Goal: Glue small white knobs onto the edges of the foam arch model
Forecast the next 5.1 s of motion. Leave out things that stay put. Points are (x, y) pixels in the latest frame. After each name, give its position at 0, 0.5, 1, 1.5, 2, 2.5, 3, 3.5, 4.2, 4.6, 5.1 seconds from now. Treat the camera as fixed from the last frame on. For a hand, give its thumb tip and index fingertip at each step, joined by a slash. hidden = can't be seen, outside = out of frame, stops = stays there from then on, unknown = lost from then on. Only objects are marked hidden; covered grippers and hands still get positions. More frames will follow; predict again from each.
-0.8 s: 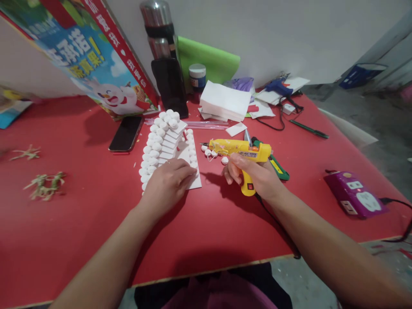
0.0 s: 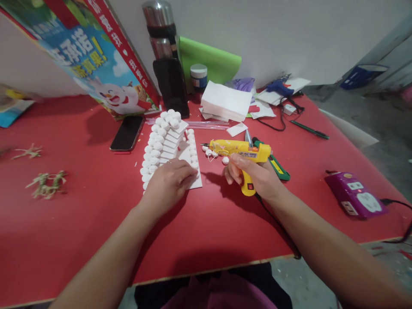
yellow hot glue gun: (245, 154) (244, 154) (244, 156) (243, 155) (244, 155) (250, 150) (250, 151) (255, 146) (277, 129) stops
small white knob: hidden hidden hidden hidden hidden (222, 151) (222, 151) (222, 151) (222, 151) (222, 151) (200, 148)
left hand: (194, 174)/(197, 178) (185, 169)/(197, 168) (188, 168)/(198, 172) (191, 168)/(197, 173) (187, 167)/(193, 166) (194, 174)/(197, 177) (193, 174)/(198, 178) (193, 175)/(197, 179) (206, 145)/(215, 143) (203, 147)/(212, 143) (220, 152)/(221, 156)
right hand: (231, 154)/(241, 180) (230, 155)/(240, 180) (230, 156)/(239, 180) (229, 155)/(239, 181) (230, 155)/(240, 180) (237, 149)/(242, 177) (235, 150)/(241, 177) (244, 144)/(247, 171) (272, 119)/(263, 141) stops

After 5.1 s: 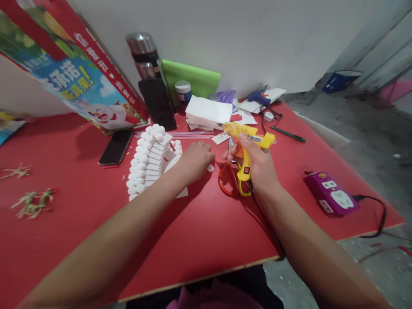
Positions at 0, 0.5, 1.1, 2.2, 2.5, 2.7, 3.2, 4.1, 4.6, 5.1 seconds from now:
yellow hot glue gun: (247, 140) (235, 150) (214, 171) (213, 175) (213, 175) (213, 175) (213, 175) (219, 166) stops
small white knob: (183, 159) (151, 157) (165, 172) (170, 173) (170, 174) (171, 174) (168, 172) (149, 203) stops
left hand: (206, 161)/(207, 165) (156, 161)/(152, 150) (165, 176)/(166, 168) (169, 177)/(170, 169) (170, 178)/(171, 172) (171, 179)/(172, 172) (169, 176)/(168, 169) (153, 210)/(158, 204) (151, 208)/(156, 204) (147, 210)/(154, 200)
right hand: (237, 130)/(235, 152) (227, 148)/(219, 155) (204, 176)/(204, 192) (198, 181)/(210, 200) (197, 181)/(211, 201) (198, 182)/(211, 201) (197, 183)/(211, 201) (209, 167)/(213, 189) stops

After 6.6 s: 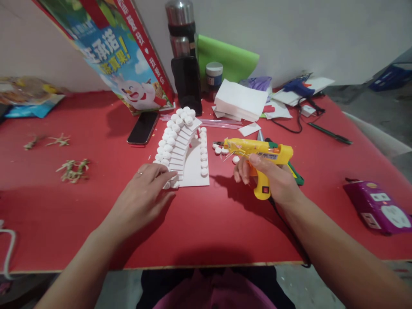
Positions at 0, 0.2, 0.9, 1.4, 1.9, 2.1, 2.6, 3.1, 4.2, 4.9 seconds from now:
yellow hot glue gun: (261, 154) (266, 151) (305, 130) (310, 129) (270, 146) (260, 153) (251, 163) (252, 162) (252, 162) (258, 157)
small white knob: (236, 159) (236, 159) (236, 159) (238, 158) (196, 151) (196, 152) (199, 154) (201, 154) (201, 154) (188, 173)
left hand: (173, 189)/(177, 179) (170, 190)/(174, 177) (218, 147)/(220, 148) (236, 158)/(233, 162) (203, 157)/(202, 147) (202, 157)/(201, 144) (203, 158)/(199, 150) (203, 158)/(201, 150) (202, 157)/(200, 149) (188, 177)/(188, 171)
right hand: (249, 155)/(248, 181) (257, 150)/(253, 175) (300, 120)/(284, 146) (314, 114)/(285, 147) (260, 147)/(247, 162) (247, 157)/(244, 180) (236, 168)/(244, 190) (237, 166)/(246, 189) (236, 165)/(246, 189) (244, 157)/(252, 184)

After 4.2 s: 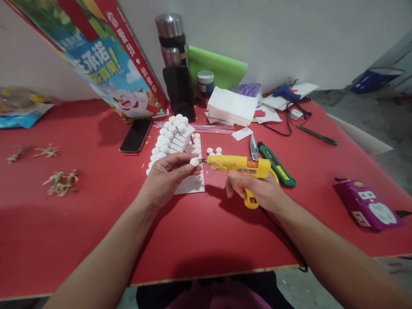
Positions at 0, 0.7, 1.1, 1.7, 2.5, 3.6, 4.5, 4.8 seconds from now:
yellow hot glue gun: (245, 168) (250, 163) (250, 163) (251, 162) (252, 161) (257, 156) (275, 144) (283, 141)
small white knob: (194, 161) (182, 181) (181, 190) stops
left hand: (196, 165)/(194, 157) (182, 185)/(183, 180) (182, 195)/(182, 193) (182, 194)/(175, 202) (175, 197)/(181, 194) (157, 198)/(160, 186) (202, 157)/(209, 159) (215, 153)/(216, 154)
right hand: (229, 173)/(240, 195) (236, 165)/(246, 190) (237, 164)/(245, 188) (237, 164)/(246, 188) (238, 162)/(247, 187) (244, 155)/(251, 180) (266, 136)/(256, 152) (274, 131)/(262, 151)

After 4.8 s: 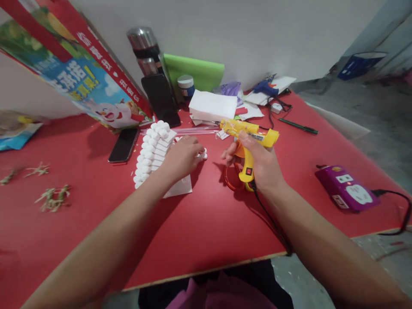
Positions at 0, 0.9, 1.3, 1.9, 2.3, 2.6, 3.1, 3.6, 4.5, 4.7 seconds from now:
yellow hot glue gun: (248, 138) (230, 152) (220, 163) (216, 170) stops
small white knob: (203, 155) (170, 157) (172, 165) stops
left hand: (201, 155)/(202, 156) (174, 158)/(172, 152) (173, 167)/(174, 160) (176, 169)/(177, 162) stops
right hand: (238, 131)/(234, 150) (218, 152)/(212, 165) (207, 168)/(216, 191) (201, 176)/(215, 197) (201, 176)/(218, 197) (202, 175)/(217, 197) (200, 176)/(205, 192) (201, 175)/(209, 192) (200, 175)/(214, 195) (200, 175)/(213, 194)

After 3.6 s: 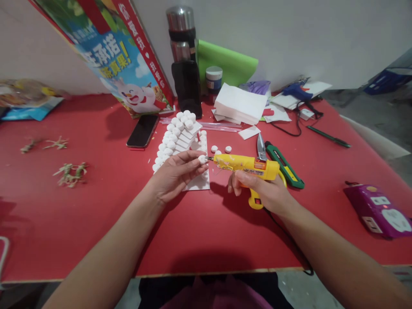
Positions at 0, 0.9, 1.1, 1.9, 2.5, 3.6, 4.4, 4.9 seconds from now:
yellow hot glue gun: (251, 168) (250, 169) (250, 169) (264, 158) stops
small white knob: (203, 159) (202, 158) (201, 157) (196, 179) (196, 184) stops
left hand: (204, 162)/(201, 155) (204, 161)/(200, 154) (203, 161)/(200, 154) (194, 181)/(198, 176) (194, 187)/(206, 184) (189, 194)/(202, 178) (192, 189)/(199, 187) (190, 191)/(196, 185)
right hand: (235, 172)/(236, 190) (233, 171)/(241, 194) (234, 171)/(240, 193) (251, 158)/(250, 184) stops

